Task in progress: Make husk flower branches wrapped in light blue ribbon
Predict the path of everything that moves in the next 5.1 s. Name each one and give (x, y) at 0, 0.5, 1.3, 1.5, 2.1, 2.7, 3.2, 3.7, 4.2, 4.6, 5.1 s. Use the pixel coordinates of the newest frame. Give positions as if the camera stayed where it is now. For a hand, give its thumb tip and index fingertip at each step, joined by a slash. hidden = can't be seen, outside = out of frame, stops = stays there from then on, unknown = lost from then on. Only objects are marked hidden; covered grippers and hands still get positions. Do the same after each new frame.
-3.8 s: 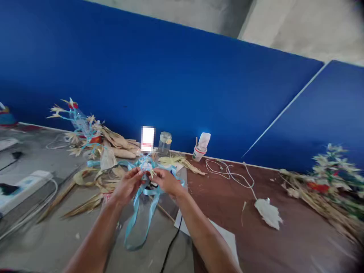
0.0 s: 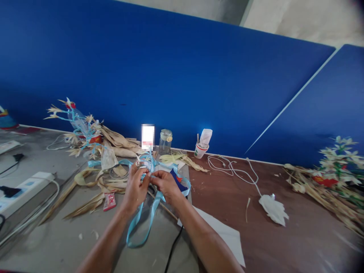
husk flower branch on wire stem: (148, 171) (149, 171) (153, 169) (152, 170) (149, 172) (151, 174) (152, 171) (149, 172) (155, 169) (150, 171) (152, 167)
right hand: (149, 178)/(151, 179) (150, 176)/(151, 176) (155, 177)/(158, 175) (153, 179)/(156, 178) (148, 182)/(155, 181) (154, 177)/(156, 180) (153, 179)/(154, 178) (148, 180)/(153, 179) (156, 173)/(161, 173) (152, 179)/(156, 178) (156, 179)/(158, 179)

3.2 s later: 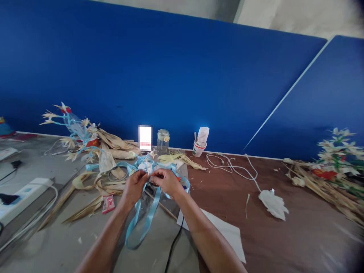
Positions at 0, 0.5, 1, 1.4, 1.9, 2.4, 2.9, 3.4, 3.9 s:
long light blue ribbon: (140, 216) (143, 216) (142, 217) (140, 216) (136, 216) (135, 217) (135, 218) (130, 224) (132, 224)
left hand: (150, 175)/(148, 179) (150, 174)/(149, 179) (147, 174)/(148, 165) (145, 173)/(141, 166) (137, 173)/(136, 171) (129, 169)/(139, 166) (128, 168)/(131, 170) (142, 179)/(143, 174) (143, 184)/(143, 178)
right hand: (151, 180)/(151, 179) (145, 181)/(150, 180) (152, 173)/(158, 174) (149, 180)/(153, 179) (153, 180)/(155, 180) (154, 180)/(155, 181) (154, 181)/(154, 182) (159, 182)/(158, 183) (157, 183)/(157, 183)

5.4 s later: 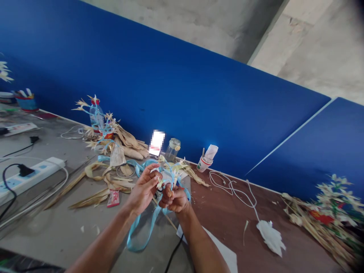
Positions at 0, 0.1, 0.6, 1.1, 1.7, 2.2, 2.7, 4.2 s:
husk flower branch on wire stem: (168, 176) (167, 178) (165, 180) (167, 176) (161, 180) (160, 176) (155, 171) (161, 175)
long light blue ribbon: (143, 222) (143, 222) (145, 224) (147, 224) (149, 224) (149, 221) (149, 219) (151, 218)
left hand: (160, 177)/(159, 167) (161, 176)/(159, 166) (160, 176)/(161, 171) (167, 183)/(168, 186) (166, 186)/(165, 185) (162, 178)/(160, 180) (159, 175)/(158, 175) (162, 182)/(163, 182)
right hand: (172, 194)/(170, 196) (171, 195)/(169, 197) (168, 195)/(166, 198) (171, 190)/(168, 192) (167, 193)/(163, 194) (164, 183)/(162, 187) (160, 184)/(163, 185) (161, 190)/(164, 187)

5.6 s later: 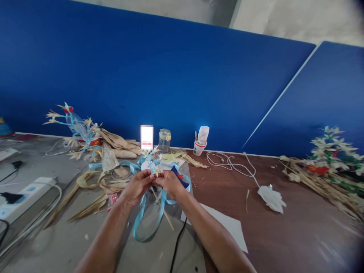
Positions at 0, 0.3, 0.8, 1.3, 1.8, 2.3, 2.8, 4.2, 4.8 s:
husk flower branch on wire stem: (154, 170) (153, 169) (153, 167) (151, 166) (145, 162) (142, 160) (143, 160) (145, 162) (145, 163)
long light blue ribbon: (148, 214) (148, 213) (150, 211) (149, 209) (149, 206) (147, 204) (145, 207) (146, 209) (147, 211)
left hand: (156, 176)/(153, 176) (156, 174)/(152, 177) (155, 174)/(151, 176) (153, 173)/(150, 174) (147, 170)/(145, 171) (143, 168)/(142, 169) (144, 169)/(142, 173) (145, 172)/(142, 172) (146, 172)/(144, 174)
right hand: (154, 181)/(154, 181) (153, 179)/(155, 181) (154, 178)/(158, 178) (163, 173)/(164, 172) (170, 163)/(172, 168) (167, 161)/(168, 171) (151, 164)/(152, 161) (161, 166)/(162, 169) (158, 167)/(158, 167)

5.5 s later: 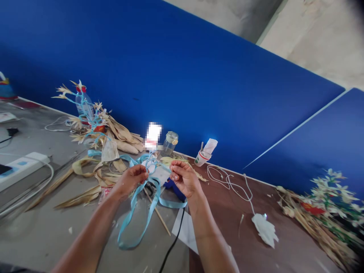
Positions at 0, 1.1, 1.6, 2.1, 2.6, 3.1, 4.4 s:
right hand: (173, 168)/(174, 164) (156, 172)/(157, 174) (168, 169)/(169, 163) (157, 164)/(156, 163) (152, 164)/(150, 163) (154, 163)/(154, 162) (175, 189)/(179, 188)

